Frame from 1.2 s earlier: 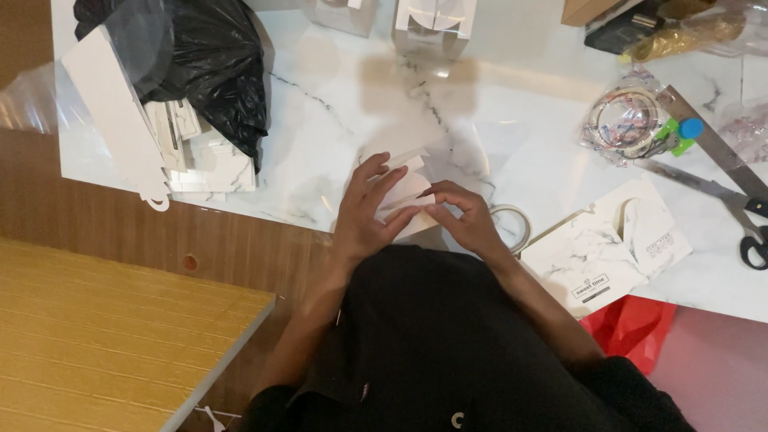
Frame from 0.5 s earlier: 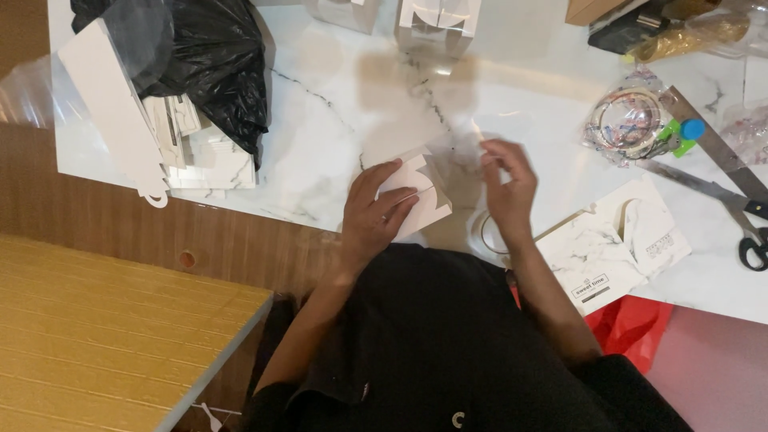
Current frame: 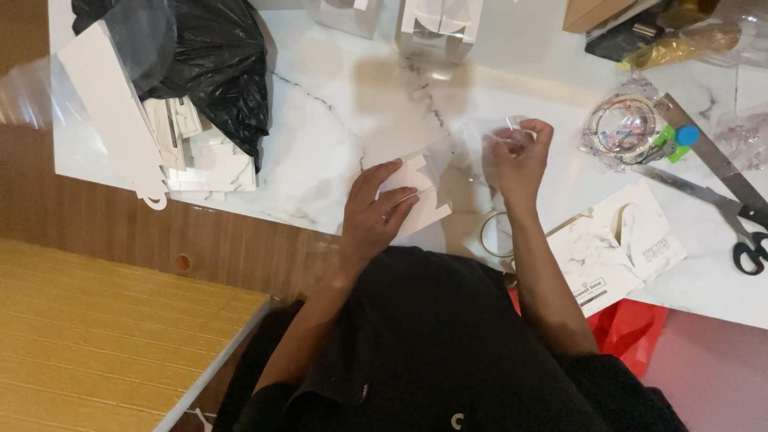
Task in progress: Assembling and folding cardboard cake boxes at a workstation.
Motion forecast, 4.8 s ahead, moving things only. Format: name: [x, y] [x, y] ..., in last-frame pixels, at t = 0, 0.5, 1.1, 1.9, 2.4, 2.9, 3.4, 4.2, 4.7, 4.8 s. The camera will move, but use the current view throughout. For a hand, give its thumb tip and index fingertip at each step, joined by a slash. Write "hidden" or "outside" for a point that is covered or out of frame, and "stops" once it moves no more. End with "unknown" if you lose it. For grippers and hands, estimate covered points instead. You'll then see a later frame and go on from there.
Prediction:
clear plastic sheet: [482, 150] [447, 176] [456, 172] [478, 150] [484, 144] [484, 144] [490, 144] [477, 151] [431, 176] [426, 176]
right hand: [493, 138]/[517, 127] [443, 190]/[444, 178] [472, 174]/[471, 149] [461, 168]/[465, 128] [448, 155]/[437, 134] [450, 160]/[445, 137] [491, 148]/[506, 131] [477, 161]/[511, 136] [437, 194]/[431, 166] [431, 202]/[424, 174]

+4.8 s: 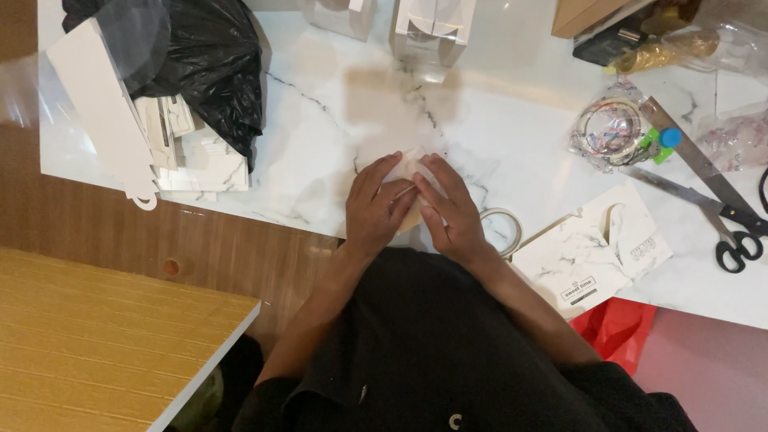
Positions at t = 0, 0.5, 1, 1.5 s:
clear plastic sheet: [421, 174] [418, 173] [405, 173] [409, 171]
left hand: [414, 189]/[406, 182] [416, 194]/[408, 186] [419, 208]/[409, 187] [404, 203]/[400, 182]
right hand: [426, 200]/[419, 173] [424, 188]/[417, 176] [419, 192]/[418, 187] [425, 184]/[428, 181]

